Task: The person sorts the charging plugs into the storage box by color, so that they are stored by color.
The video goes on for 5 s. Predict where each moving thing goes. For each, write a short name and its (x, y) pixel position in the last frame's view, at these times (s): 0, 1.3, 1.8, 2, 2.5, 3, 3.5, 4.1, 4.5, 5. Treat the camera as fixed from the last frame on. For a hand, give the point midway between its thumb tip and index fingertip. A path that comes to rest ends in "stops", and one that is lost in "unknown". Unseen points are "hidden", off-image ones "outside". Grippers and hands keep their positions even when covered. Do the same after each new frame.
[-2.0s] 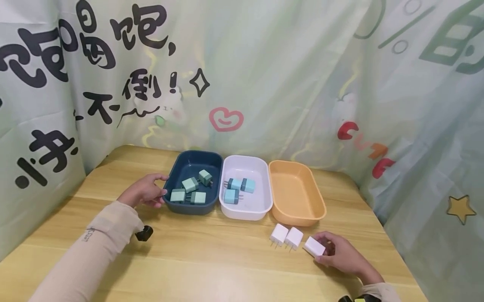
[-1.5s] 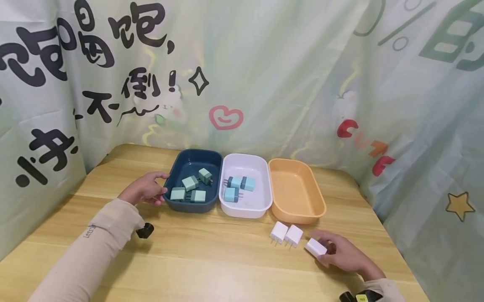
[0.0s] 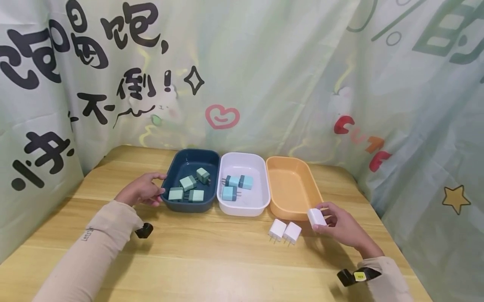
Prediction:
white charging plug: (317, 218) (306, 197) (301, 191) (299, 189) (295, 184) (289, 181) (284, 182) (283, 184) (283, 190) (283, 190)
right hand: (319, 220) (310, 199) (307, 194) (305, 192) (301, 187) (294, 184) (290, 185) (291, 184) (294, 182) (301, 186)

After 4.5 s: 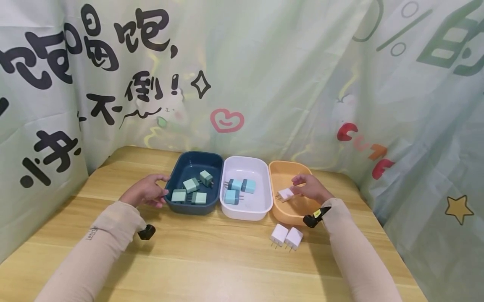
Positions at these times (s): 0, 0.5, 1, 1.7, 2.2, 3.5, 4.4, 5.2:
white charging plug: (294, 237) (294, 237) (294, 237) (294, 237) (294, 238) (298, 233) (297, 211) (294, 197)
right hand: (296, 186) (304, 191) (311, 206) (309, 233) (300, 240) (304, 237) (304, 216) (301, 200)

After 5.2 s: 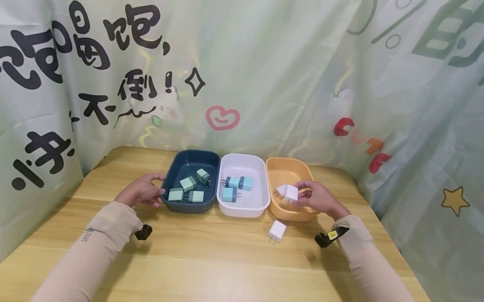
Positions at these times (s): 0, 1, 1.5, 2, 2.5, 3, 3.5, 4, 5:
white charging plug: (291, 194) (285, 180) (284, 176) (274, 176) stops
white charging plug: (277, 230) (277, 230) (277, 230) (277, 230) (277, 230) (277, 230) (277, 230) (277, 230) (289, 214)
right hand: (298, 196) (292, 183) (291, 179) (294, 177) (298, 189) (300, 217) (288, 231) (280, 233) (294, 216)

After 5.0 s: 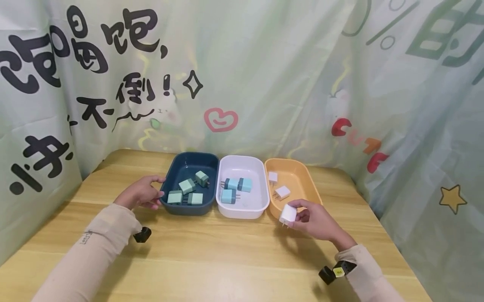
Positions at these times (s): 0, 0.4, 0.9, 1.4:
white charging plug: (288, 215) (295, 195) (295, 186) (291, 178)
right hand: (293, 217) (300, 198) (298, 187) (295, 179)

